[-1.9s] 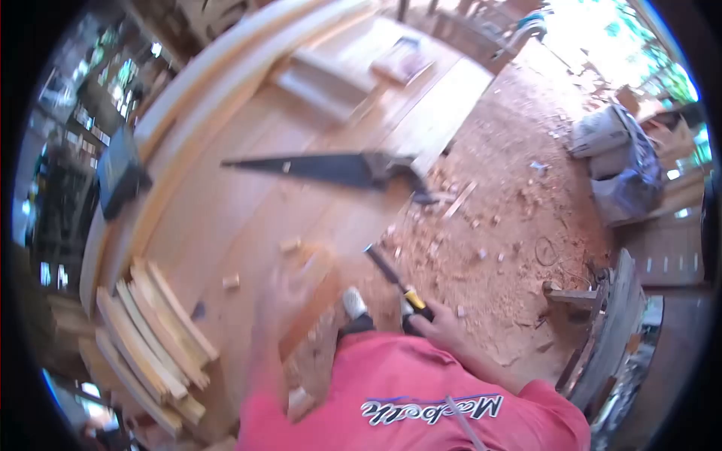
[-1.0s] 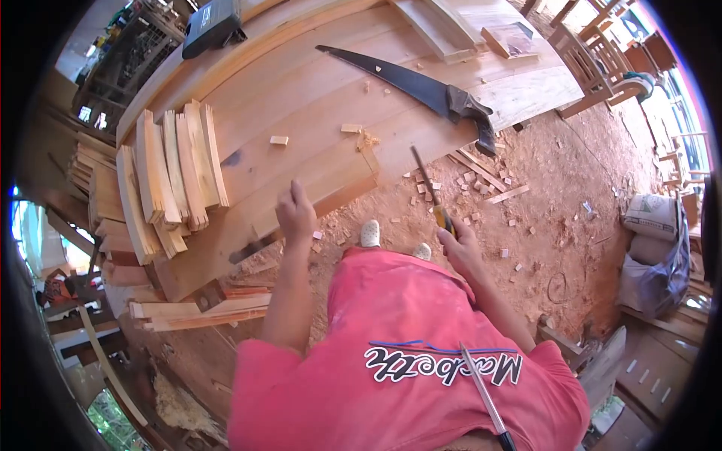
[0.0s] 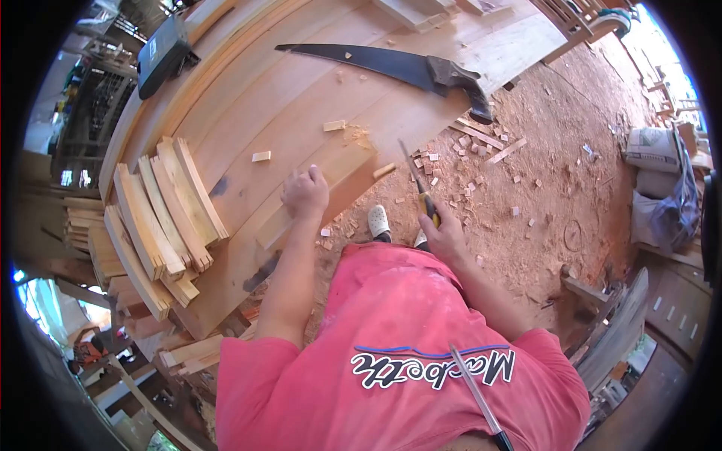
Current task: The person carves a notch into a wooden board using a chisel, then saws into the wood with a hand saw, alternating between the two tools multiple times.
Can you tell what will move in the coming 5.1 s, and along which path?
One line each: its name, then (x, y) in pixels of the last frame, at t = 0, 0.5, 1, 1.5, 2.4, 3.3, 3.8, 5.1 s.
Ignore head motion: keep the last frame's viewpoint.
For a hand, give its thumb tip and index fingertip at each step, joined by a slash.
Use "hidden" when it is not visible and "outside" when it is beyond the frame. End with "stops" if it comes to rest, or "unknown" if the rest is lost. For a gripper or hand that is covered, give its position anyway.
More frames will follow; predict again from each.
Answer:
chisel with yellow and black handle: (421, 188) (406, 185) (401, 189) (406, 196) (404, 187) (400, 195) (397, 193) (398, 187)
left hand: (313, 167)/(308, 179) (446, 200)/(430, 199) (456, 208)/(428, 215) (445, 206)/(430, 212) (455, 194)/(439, 200) (443, 209)/(424, 217) (445, 211)/(425, 216) (440, 202)/(424, 211)
right hand: (424, 216)/(432, 200) (423, 225)/(424, 208) (428, 226)/(429, 223) (497, 231)/(486, 231) (431, 224)/(427, 219) (425, 235)/(422, 229) (428, 237)/(422, 231) (420, 229)/(416, 221)

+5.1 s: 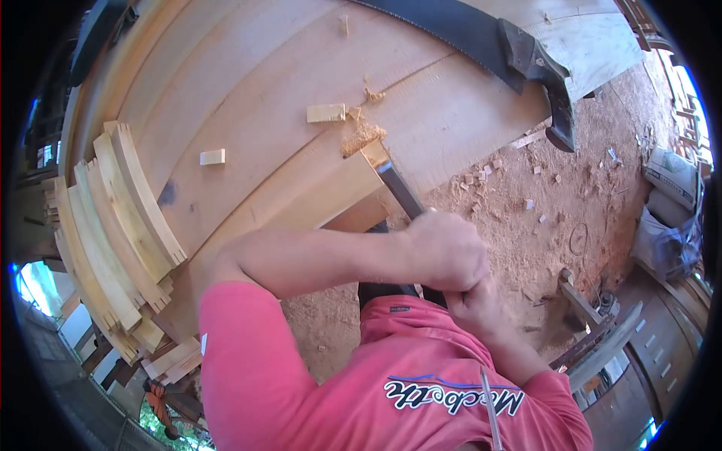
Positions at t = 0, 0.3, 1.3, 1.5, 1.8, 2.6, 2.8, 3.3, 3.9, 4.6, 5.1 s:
chisel with yellow and black handle: (420, 216) (417, 215) (462, 241) (497, 239) (510, 227) (487, 262) (495, 268) (440, 230) (436, 225) (425, 198) (432, 219)
curved wooden board: (302, 206) (302, 206) (302, 206) (302, 206) (308, 229) (304, 229) (295, 215) (300, 212) stops
left hand: (480, 264)/(452, 265) (482, 260)/(454, 259) (501, 245)/(484, 241) (298, 185)/(290, 186) (298, 254)/(288, 242) (285, 223)/(281, 223) (272, 210)/(270, 213) (274, 214)/(273, 216) (498, 271)/(468, 255) (500, 248)/(458, 242) (496, 264)/(462, 263)
right hand: (441, 282)/(438, 270) (442, 275)/(439, 263) (461, 290)/(466, 263) (478, 289)/(484, 271) (489, 275)/(493, 257) (480, 305)/(490, 269) (471, 307)/(481, 272) (448, 269)/(460, 237) (460, 273)/(458, 266) (457, 262)/(464, 262) (458, 282)/(457, 268)

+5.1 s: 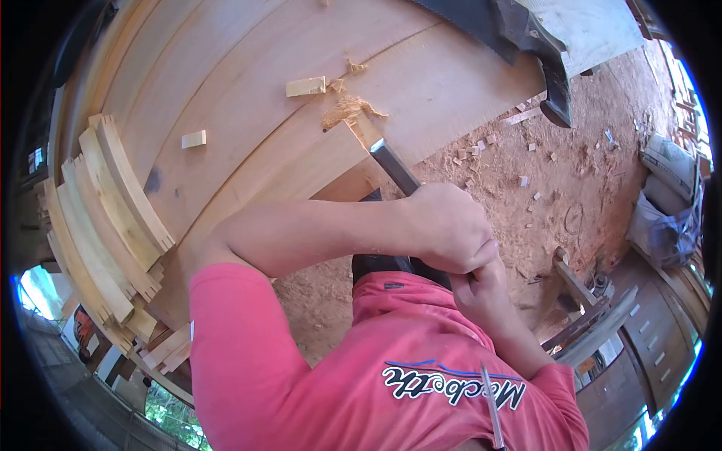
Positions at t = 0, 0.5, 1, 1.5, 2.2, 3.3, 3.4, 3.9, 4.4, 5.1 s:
chisel with yellow and black handle: (420, 194) (390, 153) (484, 218) (460, 82) (332, 27) stops
hand saw: (474, 19) (474, 19) (474, 19) (474, 19) outside outside outside (418, 3) outside outside
curved wooden board: (288, 180) (288, 180) (288, 180) (288, 180) (325, 43) hidden hidden hidden hidden hidden
small wooden offcut block: (306, 87) (306, 87) (306, 87) (190, 64) (195, 101) stops
left hand: (488, 242)/(453, 240) (481, 199)/(448, 197) (430, 62)/(416, 71) (202, 61)/(196, 54) (346, 79)/(312, 68) outside outside unknown
right hand: (448, 260)/(448, 245) (424, 217)/(423, 199) (483, 274)/(497, 245) (467, 151)/(470, 134) (534, 35)/(532, 18) (534, 47)/(537, 29) stops

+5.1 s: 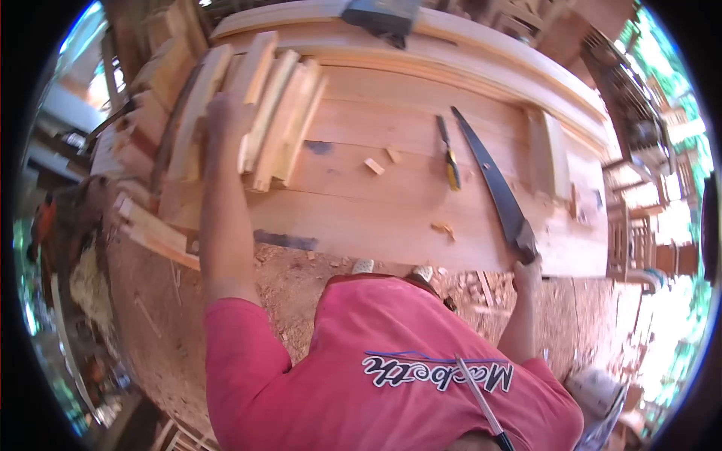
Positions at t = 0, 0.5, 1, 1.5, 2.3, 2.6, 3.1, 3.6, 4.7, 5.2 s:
chisel with yellow and black handle: (448, 153) (448, 153) (448, 153) (409, 149) (379, 133) stops
hand saw: (499, 192) (540, 232) (535, 278) (512, 259) (479, 257) (457, 279) (449, 293) (449, 298) (455, 263) (449, 264)
curved wooden board: (248, 90) (403, 239) (405, 240) (396, 240) (391, 239) (384, 233) (379, 221) (380, 222) (378, 225) (372, 228)
small wooden offcut block: (373, 166) (373, 166) (373, 166) (368, 161) (339, 152) stops
left hand: (252, 105)/(237, 102) (351, 248)/(353, 230) (396, 221)/(395, 206) (414, 181)/(411, 172) (406, 248)/(398, 236) (436, 226)/(418, 214) (453, 226)/(423, 210) (452, 223)/(422, 204) (442, 217)/(422, 211) (430, 217)/(414, 218)
right hand: (518, 264)/(539, 253) (515, 304)/(524, 297) (486, 350)/(497, 344) (481, 337)/(486, 323) (460, 344)/(480, 323) (449, 358)/(471, 337) (438, 363)/(461, 345) (439, 366)/(460, 347) (448, 330)/(470, 309) (438, 332)/(462, 311)

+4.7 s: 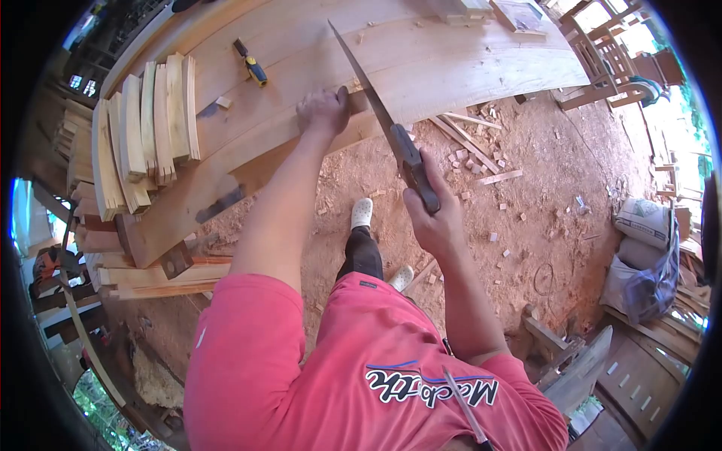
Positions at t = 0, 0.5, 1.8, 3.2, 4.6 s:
hand saw: (384, 118) (380, 124) (402, 174) (367, 105) (364, 102)
left hand: (345, 86)/(330, 97) (331, 93)/(324, 107) stops
right hand: (410, 190)/(425, 153) (400, 199)/(415, 159) (429, 260)/(443, 225) (389, 164)/(405, 131) (389, 165)/(401, 133)

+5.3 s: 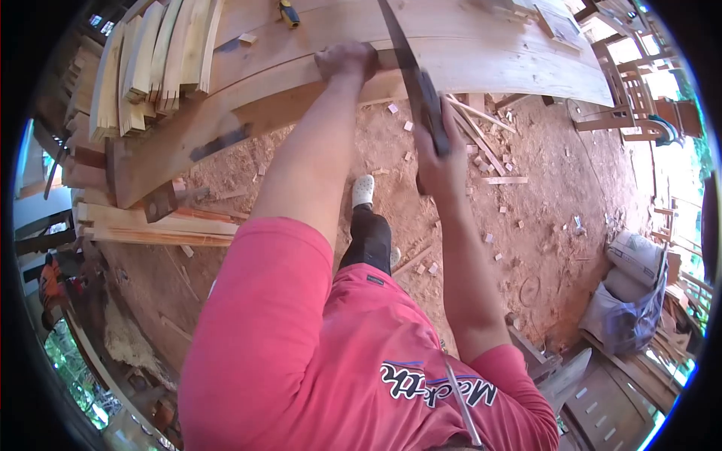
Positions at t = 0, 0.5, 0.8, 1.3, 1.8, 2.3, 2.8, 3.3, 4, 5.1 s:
hand saw: (408, 65) (407, 63) (409, 57) (441, 178) (419, 74) (423, 112) (439, 190) (436, 210) (438, 202) (479, 119)
right hand: (423, 138)/(441, 108) (421, 136)/(440, 105) (421, 126)/(437, 99) (439, 291)/(464, 249) (428, 149)/(447, 116) (437, 202)/(455, 165) (446, 291)/(467, 259) (441, 309)/(461, 279) (437, 295)/(462, 258) (469, 246)/(496, 214)

